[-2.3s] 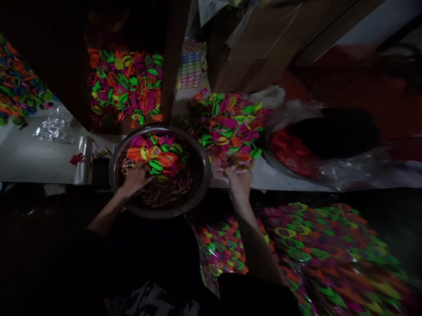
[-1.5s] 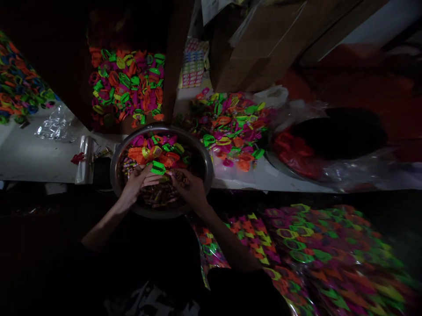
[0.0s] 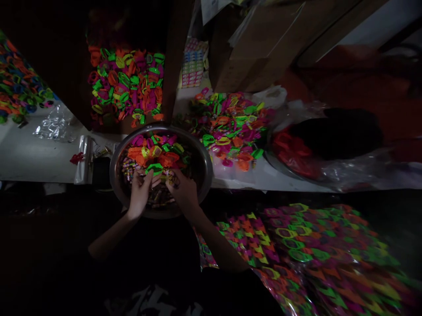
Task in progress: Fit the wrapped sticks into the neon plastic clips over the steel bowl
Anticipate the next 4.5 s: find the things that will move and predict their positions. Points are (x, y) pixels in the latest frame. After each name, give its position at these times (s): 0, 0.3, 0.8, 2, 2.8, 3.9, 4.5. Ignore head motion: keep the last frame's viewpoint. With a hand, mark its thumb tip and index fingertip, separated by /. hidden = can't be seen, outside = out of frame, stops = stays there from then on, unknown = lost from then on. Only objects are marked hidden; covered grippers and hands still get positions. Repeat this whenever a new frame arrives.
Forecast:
neon green plastic clip: (154, 169) (159, 166) hidden (169, 182) (162, 180) (205, 153) hidden
neon green plastic clip: hidden hidden hidden hidden (154, 170) (155, 171) (160, 163)
bunch of wrapped sticks: (173, 180) (178, 176) (190, 171) (182, 188) (183, 194) (244, 170) (187, 180)
left hand: (154, 171)/(146, 173) (158, 170)/(151, 172) (161, 182)/(167, 179) (170, 182)/(170, 177) (171, 197)/(169, 189) (157, 175)/(157, 168) (163, 167)/(160, 171)
right hand: (167, 181)/(165, 172) (172, 178)/(169, 169) (182, 172)/(182, 171) (178, 189)/(175, 182) (179, 197)/(176, 190) (223, 168)/(224, 172) (179, 180)/(178, 175)

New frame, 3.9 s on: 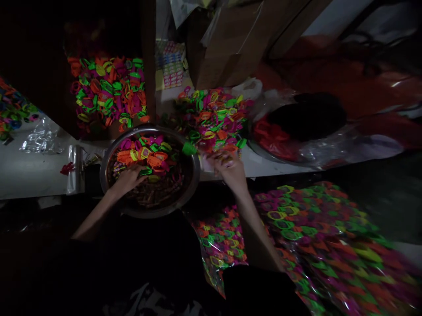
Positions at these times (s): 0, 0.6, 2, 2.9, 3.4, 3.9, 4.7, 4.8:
neon green plastic clip: (145, 172) (147, 164) (145, 169) (147, 166) (150, 167) (158, 161) (155, 181) (155, 184)
bunch of wrapped sticks: (226, 162) (176, 177) (160, 186) (168, 184) (169, 181) (174, 174) (168, 187) (167, 189)
left hand: (148, 177)/(147, 170) (150, 168)/(149, 172) (150, 173)/(148, 178) (154, 171)/(144, 184) (156, 172)/(153, 180) (158, 177)/(159, 169) (159, 183)/(158, 179) (158, 183)/(157, 182)
right hand: (207, 162)/(209, 166) (168, 178)/(167, 173) (160, 188)/(156, 179) (165, 184)/(161, 172) (168, 180)/(163, 170) (171, 174)/(168, 165) (172, 189)/(159, 176) (171, 191)/(158, 179)

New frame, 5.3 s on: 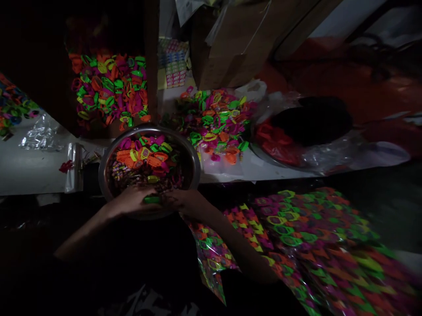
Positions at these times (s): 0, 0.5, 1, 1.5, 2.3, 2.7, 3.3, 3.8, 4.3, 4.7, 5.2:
neon yellow plastic clip: hidden hidden (152, 184) (154, 185) (155, 193) (192, 153) (246, 125) stops
magenta plastic clip: hidden hidden hidden hidden hidden hidden (155, 178) (154, 184) (157, 188) (153, 186) (153, 191)
bunch of wrapped sticks: (193, 177) (217, 164) (178, 188) (177, 191) (177, 193) (227, 171) (172, 185) (170, 187) (169, 188) (173, 188) (178, 189)
left hand: (157, 202)/(158, 194) (152, 181)/(150, 177) (158, 186)/(156, 180) (157, 186)/(155, 182) (159, 193)/(156, 191) (149, 179)/(150, 173) (157, 183)/(155, 180) (157, 189)/(154, 183) (158, 189)/(155, 187) (159, 189)/(156, 184) (161, 190)/(159, 189)
right hand: (173, 202)/(163, 199) (205, 163)/(208, 159) (171, 188)/(162, 182) (169, 191)/(162, 185) (169, 192)/(161, 189) (207, 168)/(204, 173) (164, 187)/(162, 183) (163, 187)/(158, 183) (160, 189)/(159, 187) (161, 187)/(161, 187) (164, 186)/(163, 187)

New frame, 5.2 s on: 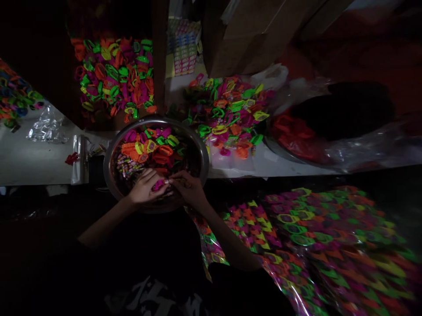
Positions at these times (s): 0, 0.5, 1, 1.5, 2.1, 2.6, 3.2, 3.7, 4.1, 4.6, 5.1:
magenta plastic clip: (158, 185) (181, 189) hidden hidden hidden hidden hidden hidden hidden hidden hidden
neon orange plastic clip: hidden hidden (162, 160) (165, 174) (165, 179) (178, 178) (199, 177) hidden hidden hidden hidden
magenta plastic clip: hidden hidden hidden hidden hidden hidden hidden (184, 166) (175, 170) (171, 173) (168, 181)
bunch of wrapped sticks: (184, 183) (215, 179) (202, 171) (182, 177) hidden hidden hidden hidden hidden hidden hidden
left hand: (166, 184)/(164, 183) (159, 178)/(159, 175) (163, 174)/(163, 168) (168, 177)/(166, 173) (164, 178)/(162, 175) (161, 182)/(164, 183) (180, 174)/(181, 171) (186, 172)/(183, 170) (179, 180)/(177, 174) (176, 181)/(175, 171) (174, 181)/(171, 180)
right hand: (169, 180)/(169, 181) (201, 180)/(195, 177) (191, 172)/(192, 165) (175, 177)/(171, 170) (173, 184)/(165, 178) (173, 191)/(167, 186) (219, 171)/(210, 172) (207, 169)/(204, 161) (184, 178)/(179, 174) (180, 178)/(177, 175) (177, 177)/(175, 178)

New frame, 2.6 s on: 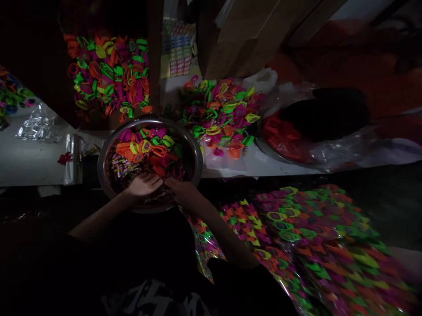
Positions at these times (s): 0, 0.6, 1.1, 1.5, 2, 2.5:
neon orange plastic clip: (173, 178) (193, 177) hidden hidden hidden hidden
magenta plastic clip: hidden hidden (179, 166) (169, 170) (166, 173) (162, 181)
left hand: (156, 182)/(159, 183) (175, 174)/(176, 171) (180, 173)/(178, 170) (173, 180)/(171, 174) (170, 181)/(170, 171) (168, 181)/(165, 180)
right hand: (168, 191)/(162, 186) (212, 171)/(204, 172) (201, 169)/(198, 161) (179, 178)/(174, 174) (175, 178)/(172, 175) (172, 177)/(170, 178)

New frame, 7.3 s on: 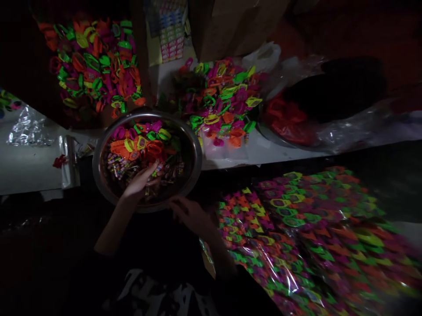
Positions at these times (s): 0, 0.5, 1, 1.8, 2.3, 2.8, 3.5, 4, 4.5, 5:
handful of wrapped sticks: (157, 169) (139, 177) (136, 179) (137, 180) (140, 184) (148, 173) hidden hidden hidden hidden
left hand: (159, 164)/(162, 171) (137, 165)/(143, 169) (130, 166)/(136, 173) (143, 173)/(144, 172) (151, 185)/(151, 175) (156, 177)/(156, 171) (183, 167)/(180, 168) (187, 169)/(186, 164) (164, 164)/(164, 160) (158, 197)/(159, 189)
right hand: (169, 205)/(166, 207) (151, 196)/(151, 189) (142, 191)/(143, 187) (142, 180)/(141, 176) (144, 198)/(134, 175) (152, 193)/(142, 178) (140, 230)/(128, 218) (140, 229)/(129, 218) (159, 203)/(153, 189) (149, 202)/(141, 185)

